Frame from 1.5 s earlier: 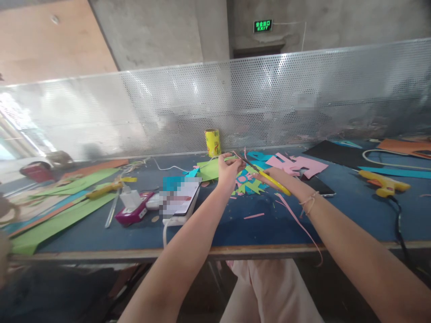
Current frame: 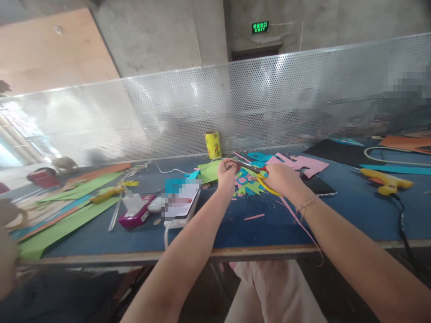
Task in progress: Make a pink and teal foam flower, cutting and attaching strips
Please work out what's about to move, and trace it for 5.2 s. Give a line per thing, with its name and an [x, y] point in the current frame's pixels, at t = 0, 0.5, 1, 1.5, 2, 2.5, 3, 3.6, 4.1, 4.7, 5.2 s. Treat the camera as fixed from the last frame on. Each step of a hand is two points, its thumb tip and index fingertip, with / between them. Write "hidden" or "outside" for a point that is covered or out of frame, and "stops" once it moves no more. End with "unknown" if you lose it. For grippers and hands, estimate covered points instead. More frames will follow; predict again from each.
yellow-handled scissors: [260, 173] [260, 173] [260, 173] [260, 173] [260, 173] [260, 173] [260, 174] [261, 174] [268, 162] [269, 167] [268, 167]
thin pink foam strip: [238, 157] [238, 158] [238, 158] [239, 159] [239, 160] [239, 159] [239, 159] [240, 160] [242, 165] [252, 172] [255, 175]
left hand: [238, 164]/[232, 162] [238, 165]/[232, 161] [238, 164]/[230, 161] [238, 164]/[230, 162] [239, 164]/[230, 161] [240, 165]/[231, 161] [240, 165]/[231, 161] [240, 165]/[231, 162] [240, 167]/[237, 164] [253, 174]/[249, 170] [256, 177]/[253, 175]
right hand: [255, 177]/[267, 178] [255, 177]/[268, 176] [255, 177]/[267, 176] [257, 178]/[267, 175] [256, 178]/[268, 177] [256, 178]/[268, 178] [255, 178]/[268, 178] [258, 178]/[268, 178] [258, 164]/[268, 173] [256, 172]/[257, 173] [255, 173]/[257, 175]

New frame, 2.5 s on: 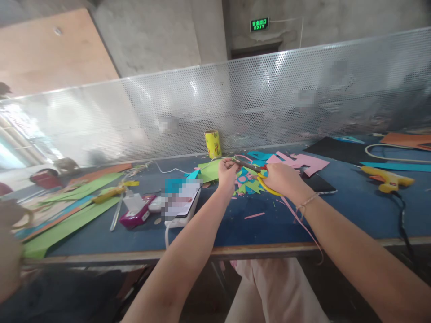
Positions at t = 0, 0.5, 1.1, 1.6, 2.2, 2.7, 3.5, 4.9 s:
yellow-handled scissors: [260, 172] [260, 172] [261, 172] [268, 161] [269, 166] [268, 166] [269, 165] [275, 162]
thin pink foam strip: [239, 158] [239, 158] [240, 159] [242, 164] [252, 171] [255, 174] [254, 172] [251, 163]
left hand: [239, 164]/[231, 160] [240, 164]/[231, 161] [239, 164]/[231, 161] [240, 166]/[236, 163] [253, 173]/[249, 168] [255, 176]/[253, 174] [253, 173]/[252, 175] [251, 169]/[249, 171]
right hand: [256, 177]/[268, 176] [255, 177]/[268, 176] [257, 177]/[268, 176] [258, 163]/[268, 172] [256, 171]/[257, 172] [255, 172]/[257, 173] [256, 172]/[256, 170] [261, 162]/[266, 165]

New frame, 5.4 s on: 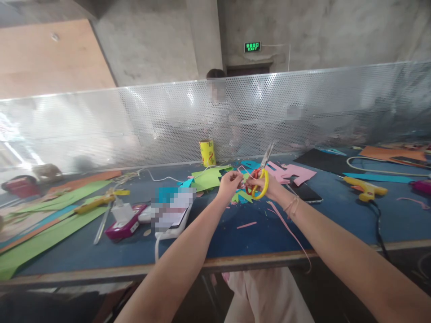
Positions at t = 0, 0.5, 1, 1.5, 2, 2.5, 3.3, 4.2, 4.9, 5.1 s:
yellow-handled scissors: [263, 173] [263, 173] [261, 173] [260, 173] [252, 186] [247, 182] [249, 183] [258, 175] [264, 171] [264, 171]
thin pink foam strip: [243, 173] [243, 172] [243, 172] [236, 167] [225, 163] [229, 164] [230, 165] [242, 175] [244, 168] [244, 167]
left hand: [244, 175]/[241, 179] [245, 177]/[243, 180] [243, 175]/[241, 178] [236, 173]/[236, 175] [224, 168]/[226, 170] [231, 170]/[232, 171] [229, 172]/[230, 173] [240, 180]/[241, 179] [249, 178]/[242, 176] [250, 177]/[245, 179]
right hand: [248, 181]/[249, 180] [248, 180]/[249, 179] [246, 183]/[247, 181] [246, 180]/[252, 182] [244, 190]/[247, 190] [243, 187]/[251, 182] [245, 186]/[252, 184] [249, 178]/[251, 176] [249, 173]/[253, 175] [249, 173]/[250, 174]

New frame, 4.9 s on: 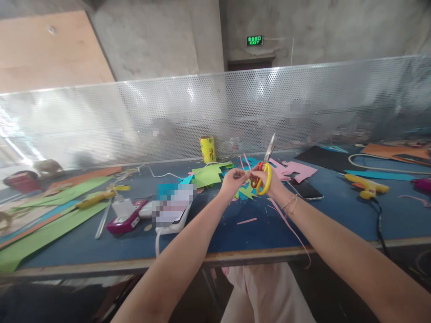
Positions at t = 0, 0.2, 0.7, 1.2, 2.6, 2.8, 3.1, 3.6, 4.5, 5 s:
yellow-handled scissors: [265, 168] [265, 167] [261, 169] [254, 180] hidden hidden [254, 182] stops
thin pink foam strip: [245, 164] [245, 164] [244, 171] [228, 161] stops
left hand: [250, 174]/[243, 173] [251, 174]/[246, 176] [247, 172]/[244, 175] [237, 165]/[235, 169] [237, 167]/[236, 169] stops
right hand: [250, 169]/[254, 172] [250, 169]/[251, 171] [247, 172]/[248, 175] [242, 181]/[253, 187] unknown

